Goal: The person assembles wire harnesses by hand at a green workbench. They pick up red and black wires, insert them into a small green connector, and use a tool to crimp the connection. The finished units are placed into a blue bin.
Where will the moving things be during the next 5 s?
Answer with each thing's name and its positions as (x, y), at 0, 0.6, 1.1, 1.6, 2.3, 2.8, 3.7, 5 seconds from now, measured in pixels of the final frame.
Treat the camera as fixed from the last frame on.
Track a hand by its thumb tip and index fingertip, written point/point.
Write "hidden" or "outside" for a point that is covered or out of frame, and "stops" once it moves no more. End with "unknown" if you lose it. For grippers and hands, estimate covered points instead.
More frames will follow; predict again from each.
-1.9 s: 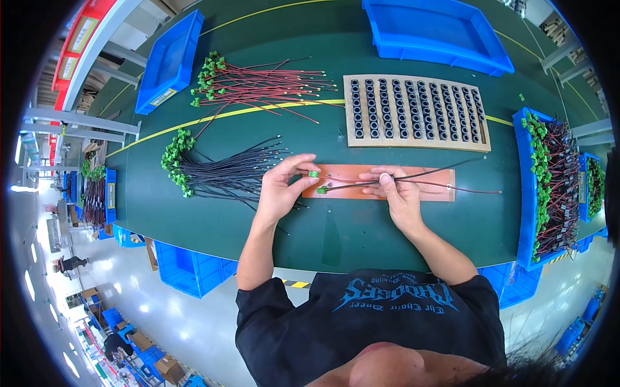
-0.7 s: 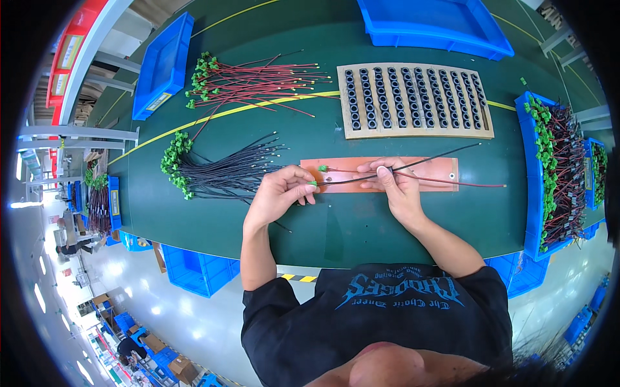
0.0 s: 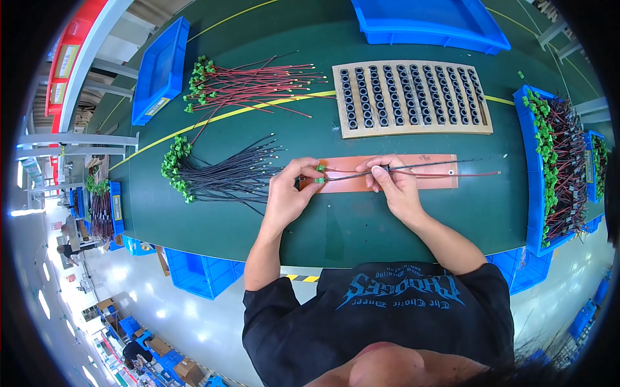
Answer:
red and black wire pair with green connectors and ferrite ring: (382, 169) (378, 164) (372, 164) (372, 166) (396, 154) (396, 154) (401, 159) (393, 162)
left hand: (322, 184)/(319, 169) (335, 191)/(347, 176) (318, 148)/(328, 128) (357, 149)/(357, 138) (371, 153)/(371, 147) (378, 157)/(376, 152) (388, 172)/(387, 163) (387, 169)/(385, 170)
right hand: (376, 168)/(369, 166) (367, 167)/(363, 150) (360, 166)/(359, 161) (363, 169)/(360, 161) (408, 152)/(403, 145) (409, 152)/(404, 146) (410, 154)/(417, 153) (403, 165)/(405, 149)

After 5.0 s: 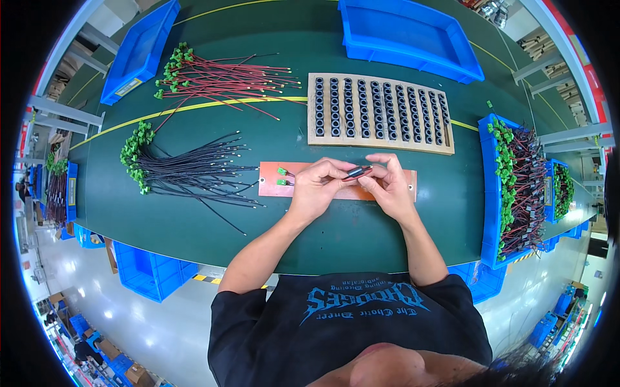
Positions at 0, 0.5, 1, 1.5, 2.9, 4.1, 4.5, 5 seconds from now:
red and black wire pair with green connectors and ferrite ring: (355, 172) (355, 172) (357, 176) (363, 179) (351, 185) (357, 182) stops
left hand: (348, 178)/(346, 180) (348, 181)/(344, 178) (362, 187)/(359, 172) (363, 174)/(365, 175) (354, 192)/(350, 174) (348, 188)/(349, 178) (352, 186)/(350, 178) (381, 182)/(374, 182)
right hand: (364, 176)/(368, 161) (374, 165)/(372, 165) (388, 162)/(385, 154) (381, 167)/(373, 174) (388, 178)/(390, 179) (396, 178)/(400, 182) (392, 172)/(397, 179) (393, 175)/(394, 176)

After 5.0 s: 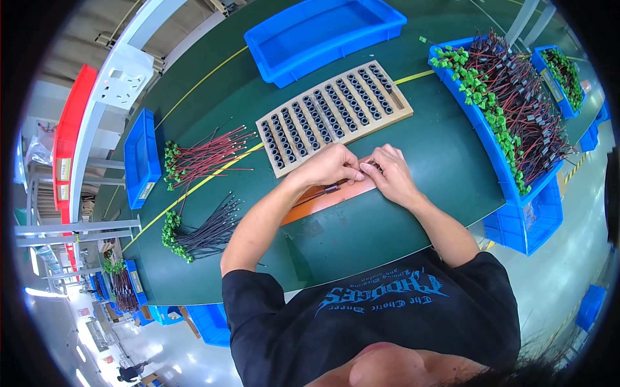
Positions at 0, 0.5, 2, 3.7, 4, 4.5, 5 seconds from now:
red and black wire pair with green connectors and ferrite ring: (332, 188) (332, 187) (326, 131) (317, 160) (318, 164) (310, 178) (319, 146)
left hand: (359, 177)/(353, 180) (357, 167)/(355, 171) (332, 198)/(328, 173) (317, 168)/(324, 161) (324, 170)/(329, 164) (294, 185)/(330, 166) (316, 161)/(330, 166)
right hand: (364, 166)/(368, 165) (365, 162)/(371, 163) (324, 63)/(314, 74) (286, 103)/(286, 117) (285, 109)/(290, 122) (284, 111)/(288, 127) (308, 79)/(302, 92)

